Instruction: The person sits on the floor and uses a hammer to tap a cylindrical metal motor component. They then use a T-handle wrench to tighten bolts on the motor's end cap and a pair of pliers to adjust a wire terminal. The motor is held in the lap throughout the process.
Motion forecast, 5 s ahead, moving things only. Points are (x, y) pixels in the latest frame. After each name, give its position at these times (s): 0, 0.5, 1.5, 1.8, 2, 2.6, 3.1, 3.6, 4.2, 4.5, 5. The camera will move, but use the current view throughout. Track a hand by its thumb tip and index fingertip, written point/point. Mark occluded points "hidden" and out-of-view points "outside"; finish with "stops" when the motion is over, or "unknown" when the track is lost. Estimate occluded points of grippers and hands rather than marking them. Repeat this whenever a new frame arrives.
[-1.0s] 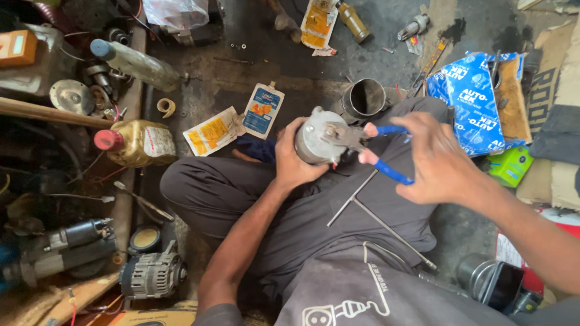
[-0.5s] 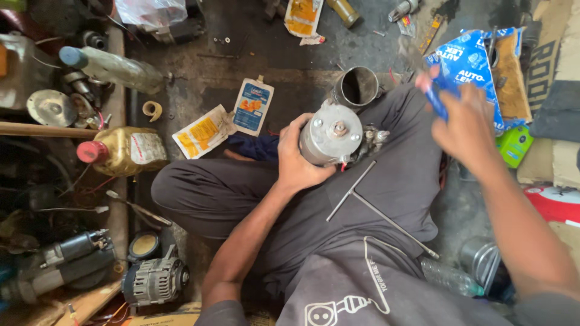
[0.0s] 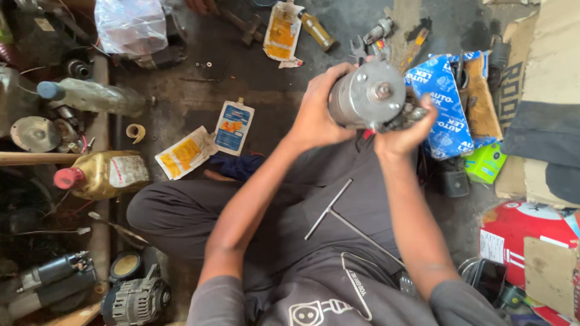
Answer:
cylindrical metal starter motor: (372, 97) (353, 94) (357, 85) stops
left hand: (351, 130)/(344, 75) (320, 110)/(333, 58) (357, 115)/(356, 74) (356, 116)/(351, 75) (360, 115)/(345, 73) (357, 121)/(354, 79) (357, 119)/(360, 75) (356, 121)/(362, 76) (357, 116)/(342, 71) (358, 118)/(342, 73) (357, 116)/(341, 82)
right hand: (433, 104)/(409, 92) (318, 149)/(341, 122) (362, 103)/(372, 81) (354, 97)/(369, 76) (352, 92)/(364, 77) (368, 89)/(372, 77) (369, 95)/(375, 81) (370, 98)/(369, 90) (356, 93)/(369, 77) (357, 90)/(365, 78) (360, 93)/(365, 77)

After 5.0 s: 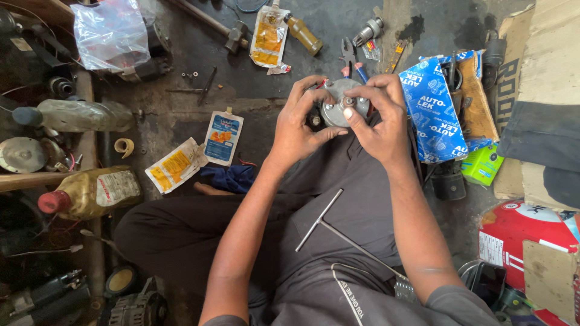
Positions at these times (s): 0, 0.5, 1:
left hand: (345, 133)/(326, 99) (341, 130)/(320, 94) (341, 134)/(314, 95)

